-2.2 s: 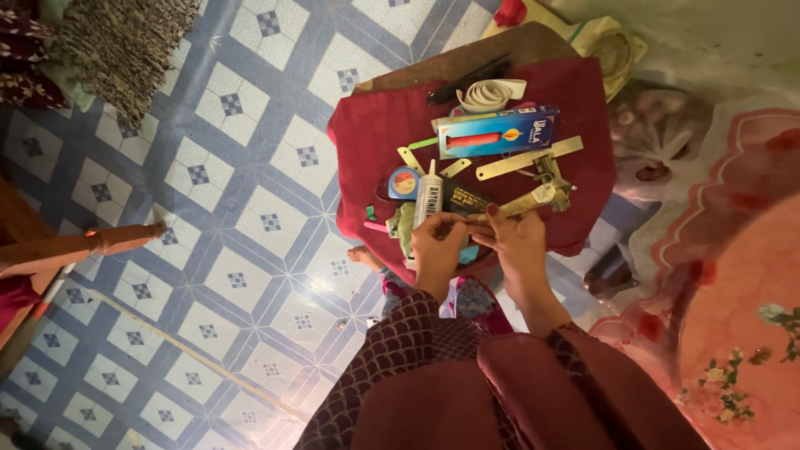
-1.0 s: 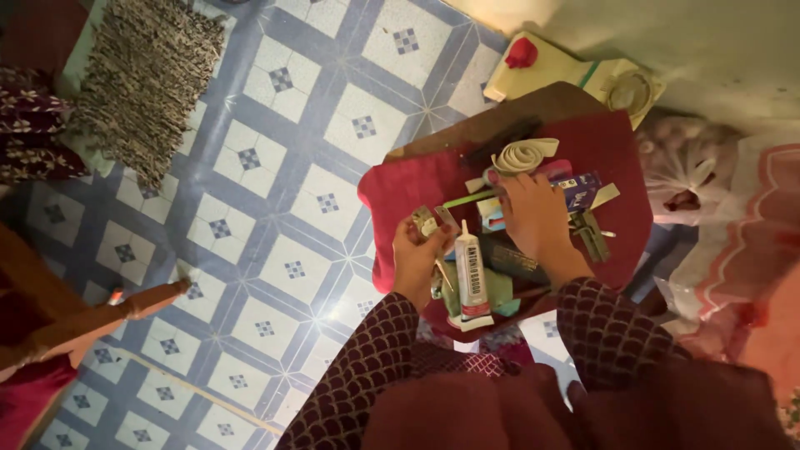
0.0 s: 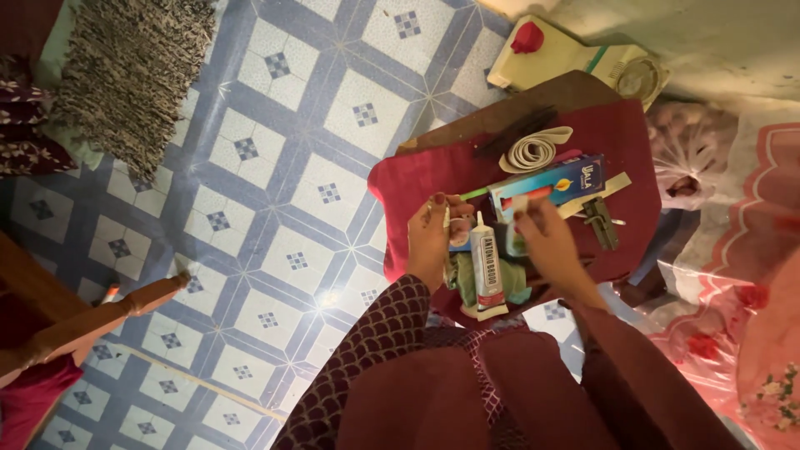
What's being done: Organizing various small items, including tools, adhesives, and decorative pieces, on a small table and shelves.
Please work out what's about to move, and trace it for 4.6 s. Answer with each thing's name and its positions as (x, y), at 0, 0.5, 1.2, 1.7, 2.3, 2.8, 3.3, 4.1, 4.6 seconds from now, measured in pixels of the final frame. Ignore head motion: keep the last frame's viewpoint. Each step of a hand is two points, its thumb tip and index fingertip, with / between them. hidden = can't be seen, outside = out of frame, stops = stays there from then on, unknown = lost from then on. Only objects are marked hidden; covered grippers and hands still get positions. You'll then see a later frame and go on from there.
white glue tube: (485, 265) (484, 232) (531, 260) hidden hidden hidden hidden hidden hidden
slim gold cone tube: (446, 231) (441, 243) (459, 158) (639, 15) hidden hidden hidden hidden hidden
small blue-green bottle with pink label: (516, 228) (494, 225) (522, 178) outside hidden hidden hidden hidden hidden
left hand: (438, 194)/(458, 202) (445, 217)/(448, 211) (488, 172)/(492, 109) outside unknown
right hand: (517, 218)/(522, 211) (471, 245)/(495, 224) (525, 174)/(524, 118) outside unknown

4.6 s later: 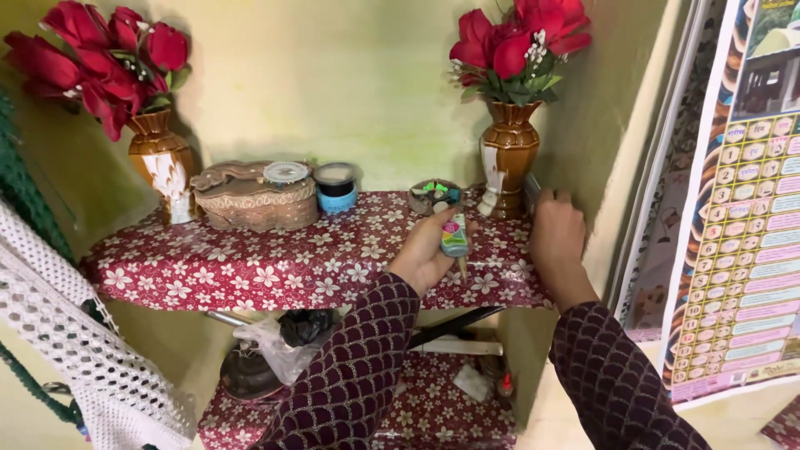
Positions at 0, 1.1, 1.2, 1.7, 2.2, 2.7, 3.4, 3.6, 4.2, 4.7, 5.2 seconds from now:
white glue tube: (532, 191) (558, 199) stops
slim gold cone tube: (461, 259) (457, 236) (462, 234) (512, 235) (565, 239) (585, 241) (548, 209) (545, 213) (558, 257) stops
small blue-green bottle with pink label: (454, 235) (443, 231) (445, 230) (459, 205) (454, 196) (462, 198) (453, 191) (449, 192) (456, 227) (485, 186) hidden
left hand: (448, 211)/(462, 209) (434, 202)/(456, 191) (438, 203)/(459, 196) (475, 217)/(481, 190) (466, 211)/(468, 186) (468, 208)/(470, 191) (463, 203)/(465, 188) (460, 200)/(461, 190) (452, 198)/(474, 200) (425, 204)/(428, 185) (422, 203)/(409, 183)
right hand: (549, 221)/(545, 204) (468, 253)/(472, 227) (473, 251)/(476, 225) (541, 217)/(538, 204) (582, 251)/(592, 236) (577, 245)/(587, 232) (552, 223)/(557, 222) (540, 229)/(552, 225) (458, 237)/(476, 205) (480, 199)/(491, 174) (479, 148)/(480, 149)

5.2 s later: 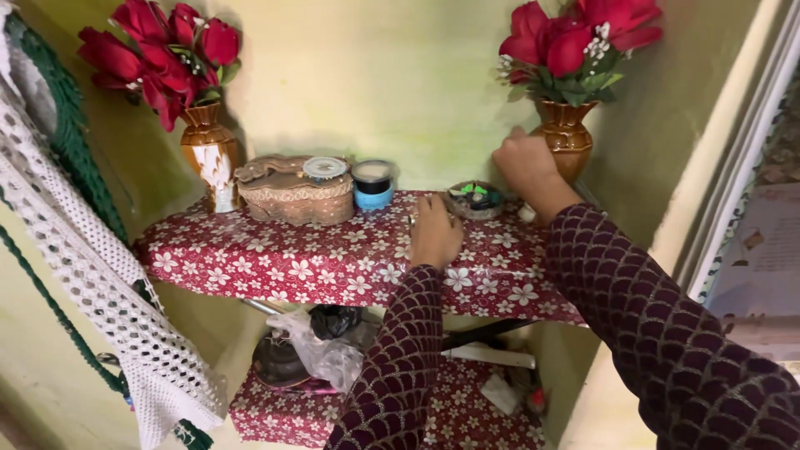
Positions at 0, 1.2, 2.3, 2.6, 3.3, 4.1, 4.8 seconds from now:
left hand: (455, 220)/(441, 202) (444, 212)/(442, 197) outside outside outside outside outside
right hand: (511, 159)/(513, 159) (494, 203)/(494, 201) outside outside outside outside outside

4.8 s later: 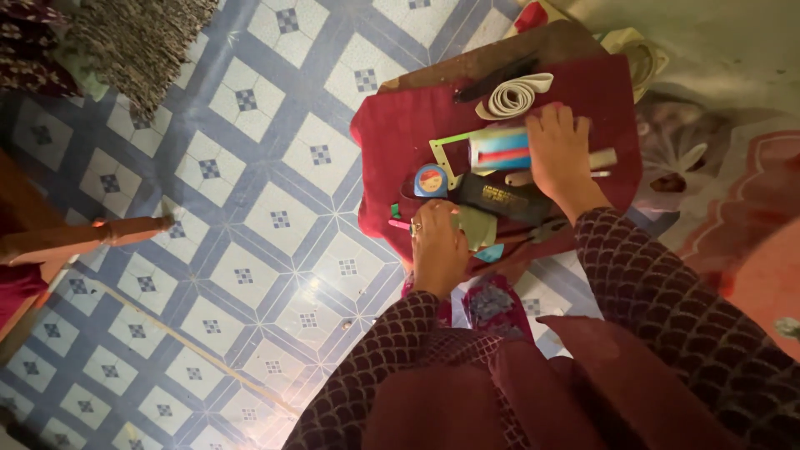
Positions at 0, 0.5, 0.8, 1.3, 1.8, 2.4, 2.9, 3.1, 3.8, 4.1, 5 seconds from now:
blue Ujala candle box: (515, 149) (492, 184) (484, 211) (498, 206) (516, 194) (672, 227) (512, 206) (418, 185) (393, 147) (375, 151) (375, 151)
pink comb with green handle: (456, 138) (456, 138) (456, 138) (456, 138) (456, 138) (456, 138) (456, 138) (456, 138) (525, 158) (503, 156) (393, 217)
left hand: (459, 233)/(455, 207) (464, 230)/(445, 190) (470, 225)/(467, 197) (474, 221)/(469, 207) (481, 222)/(484, 203) (597, 259)/(602, 232) (491, 214)/(486, 206) (404, 192)/(404, 192) (385, 170)/(363, 143) (416, 191)/(421, 181) (398, 230)/(398, 209)
right hand: (537, 155)/(529, 119) (513, 196)/(520, 168) (490, 227)/(494, 200) (516, 203)/(536, 159) (499, 242)/(508, 216) (616, 263)/(623, 244) (515, 263)/(525, 230) (503, 239)/(500, 221) (487, 170)/(483, 161) (497, 195)/(491, 178) (428, 282)/(412, 271)

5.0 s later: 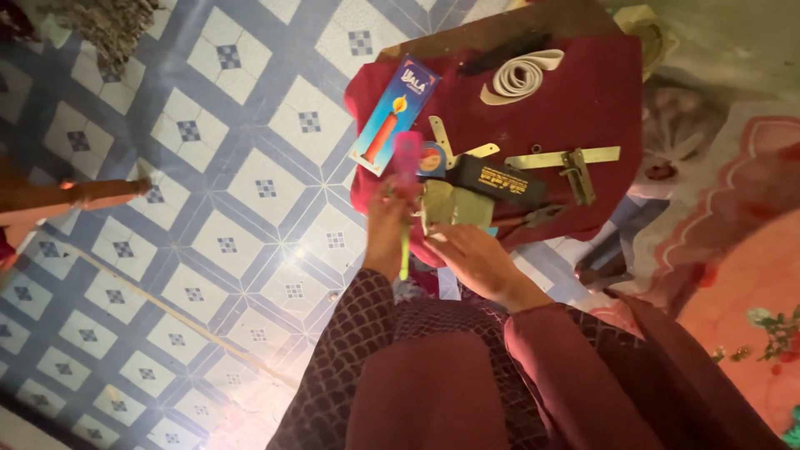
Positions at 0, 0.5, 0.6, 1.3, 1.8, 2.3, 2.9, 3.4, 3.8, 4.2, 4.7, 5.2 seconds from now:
pink comb with green handle: (406, 188) (370, 210) (369, 207) (416, 205) (447, 208) (448, 211) (431, 210) (411, 197) (413, 181) (418, 181) (412, 178) (411, 195)
light blue comb with pink handle: (410, 201) (410, 201) (389, 200) (499, 163) (432, 178) (416, 168) (399, 163) (377, 171) (393, 174) (399, 172) (394, 175) (393, 182)
left hand: (406, 202)/(407, 180) (368, 216)/(368, 200) (369, 214)/(370, 195) (419, 206)/(423, 202) (432, 178)/(444, 168) (428, 168)/(428, 158) (394, 157)/(417, 155) (378, 158)/(404, 160) (407, 166)/(422, 159) (416, 164)/(432, 159) (409, 158)/(432, 173) (415, 164)/(422, 195)
right hand: (437, 257)/(421, 245) (408, 212)/(413, 211) (403, 203)/(411, 206) (548, 152)/(552, 151) (471, 221)/(481, 215) (450, 236)/(463, 226) (438, 241)/(447, 215) (444, 241)/(435, 231) (438, 247)/(431, 244) (438, 248)/(432, 249) (431, 255)/(432, 259) (435, 259)/(437, 257)

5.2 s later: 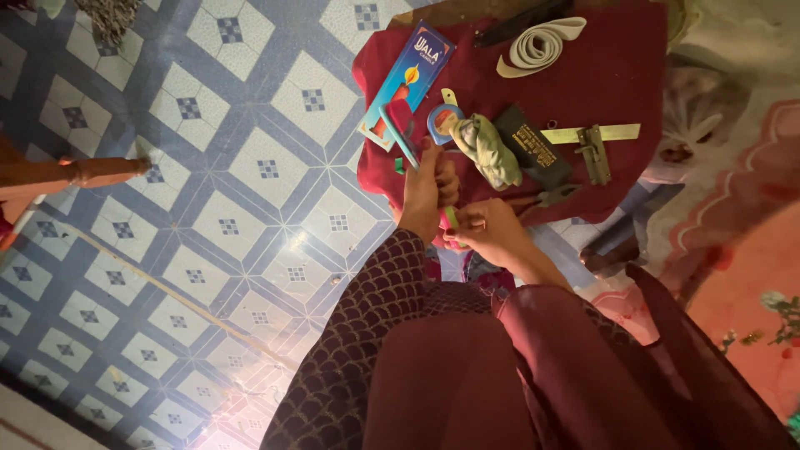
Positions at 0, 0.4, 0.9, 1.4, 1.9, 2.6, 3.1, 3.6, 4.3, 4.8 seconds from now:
pink comb with green handle: (425, 169) (419, 147) (414, 106) hidden hidden hidden hidden hidden hidden hidden
light blue comb with pink handle: (410, 153) (396, 141) (384, 114) hidden hidden hidden hidden hidden hidden hidden
left hand: (429, 138)/(435, 170) (432, 131)/(441, 146) (424, 101)/(429, 83) unknown
right hand: (446, 234)/(448, 233) (464, 212)/(462, 204) (472, 178)/(478, 143) unknown

